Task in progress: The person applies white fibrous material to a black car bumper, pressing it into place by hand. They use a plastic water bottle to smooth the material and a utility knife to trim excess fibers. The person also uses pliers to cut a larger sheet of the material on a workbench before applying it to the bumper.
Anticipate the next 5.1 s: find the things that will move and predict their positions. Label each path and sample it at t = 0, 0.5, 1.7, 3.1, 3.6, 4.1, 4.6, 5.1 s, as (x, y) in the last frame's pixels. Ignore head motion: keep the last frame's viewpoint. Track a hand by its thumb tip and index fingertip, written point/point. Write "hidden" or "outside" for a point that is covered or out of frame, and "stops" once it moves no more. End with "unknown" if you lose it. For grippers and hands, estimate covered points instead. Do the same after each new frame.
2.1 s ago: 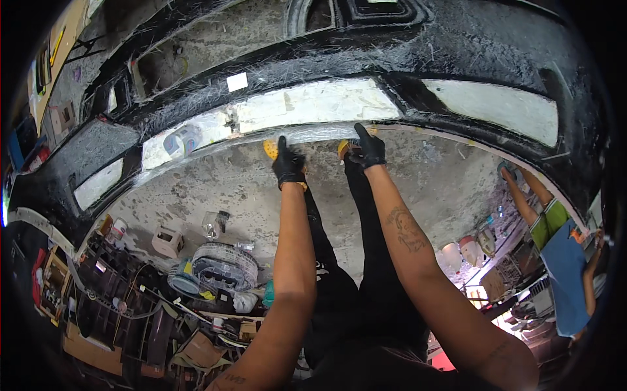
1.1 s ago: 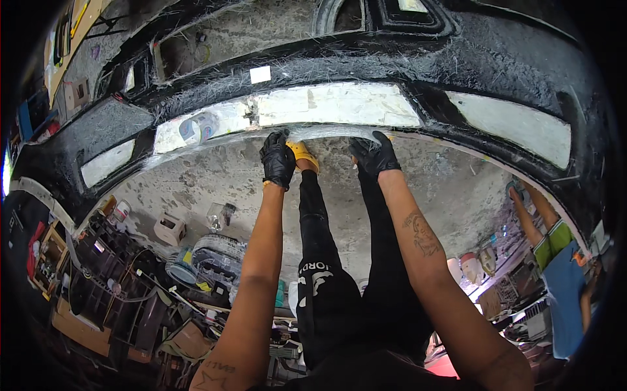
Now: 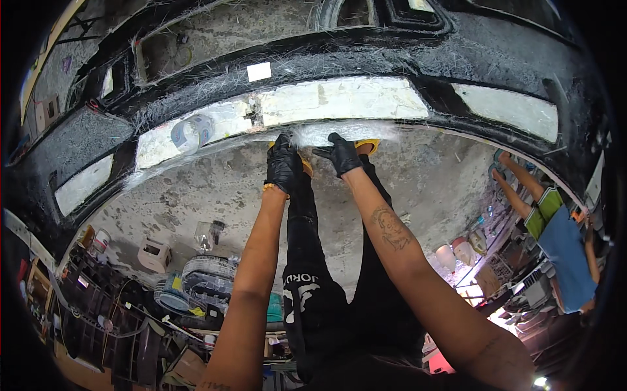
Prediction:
short white fiberglass strip: (341, 133) (335, 137) (341, 128) (352, 130) (351, 128) (355, 128) stops
left hand: (297, 154)/(297, 136) (300, 156)/(300, 141) (309, 150)/(314, 127) (310, 139)/(319, 125) (314, 137)/(320, 124) (325, 143)/(331, 129) (334, 139)/(346, 125) (338, 136)/(350, 121)
right hand: (330, 137)/(327, 134) (324, 137)/(320, 138) (324, 130)/(324, 139) (365, 128)/(371, 131) (368, 123)/(371, 129) (369, 122)/(377, 130) (370, 118)/(375, 128) (362, 123)/(358, 130)

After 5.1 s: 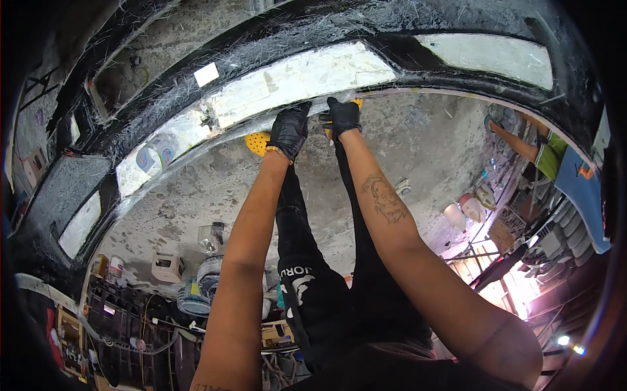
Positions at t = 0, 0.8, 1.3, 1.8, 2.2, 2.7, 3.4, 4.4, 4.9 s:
short white fiberglass strip: (317, 105) (314, 107) (303, 111) (301, 111) (302, 111) (288, 109) stops
left hand: (303, 119)/(312, 100) (344, 118)/(346, 97) (278, 127)/(284, 109) (279, 129)/(281, 111) (276, 130)/(278, 109) (249, 196)/(243, 188) (262, 210)/(263, 205) (257, 145)/(246, 126) (276, 236)/(279, 233)
right hand: (328, 99)/(326, 107) (345, 101)/(340, 107) (305, 110)/(303, 123) (302, 110)/(302, 118) (299, 109)/(306, 104) (285, 149)/(293, 138) (263, 147)/(257, 121) (322, 130)/(307, 108) (353, 133)/(344, 110)

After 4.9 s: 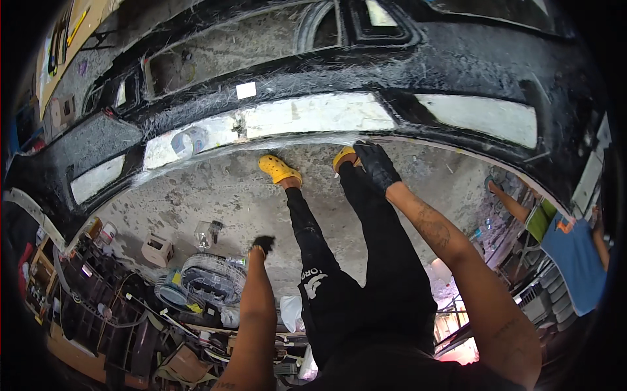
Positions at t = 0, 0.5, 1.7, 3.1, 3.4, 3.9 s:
left hand: (272, 239)/(275, 238) (264, 275)/(263, 273) (79, 180)/(81, 175) unknown
right hand: (358, 166)/(356, 146) (418, 191)/(411, 191) (289, 198)/(291, 195) (225, 277)/(228, 272) (263, 285)/(265, 279) (216, 299)/(218, 294)

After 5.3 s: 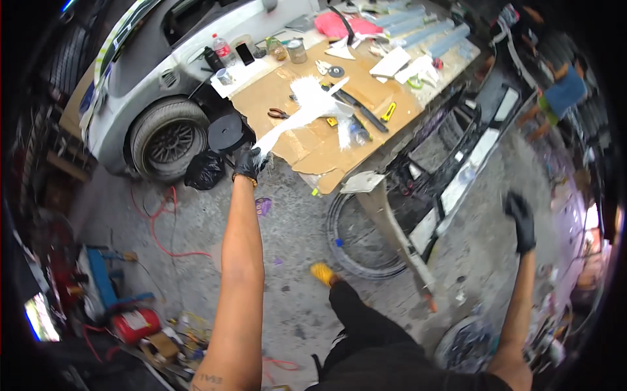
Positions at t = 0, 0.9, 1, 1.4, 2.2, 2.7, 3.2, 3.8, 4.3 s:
long white fiberglass strip: (279, 131) (214, 86) (224, 86) (239, 91) (271, 145) (264, 250) outside outside (528, 355)
large folded fiberglass sheet: (313, 97) (282, 88) (279, 82) (271, 80) stops
left hand: (246, 148)/(246, 145) (183, 136)/(185, 135) (193, 136)/(195, 137) (224, 150)/(229, 156) (269, 122)/(270, 121) (279, 197)/(295, 199) (329, 349)/(337, 348) (429, 389)/(429, 383) (508, 343)/(505, 342)
right hand: (502, 200)/(501, 189) (300, 91)/(300, 90) (282, 82)/(285, 83) (266, 117)/(282, 129) (256, 223)/(261, 224) (252, 289)/(261, 289) (307, 368)/(313, 363) outside (502, 352)/(499, 354)

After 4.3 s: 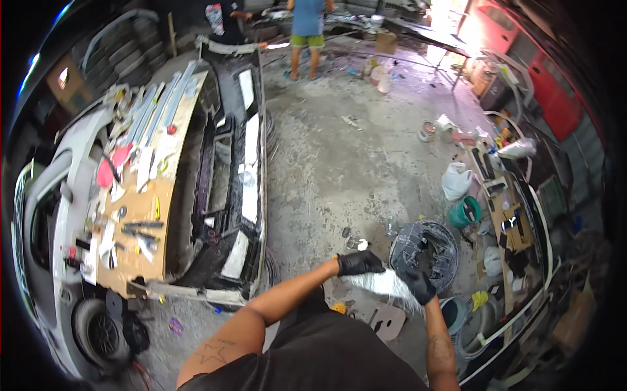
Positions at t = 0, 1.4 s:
long white fiberglass strip: (384, 284) (292, 83)
left hand: (382, 272)/(381, 272) (245, 128)/(239, 131)
right hand: (400, 276)/(401, 279) (282, 84)/(279, 85)

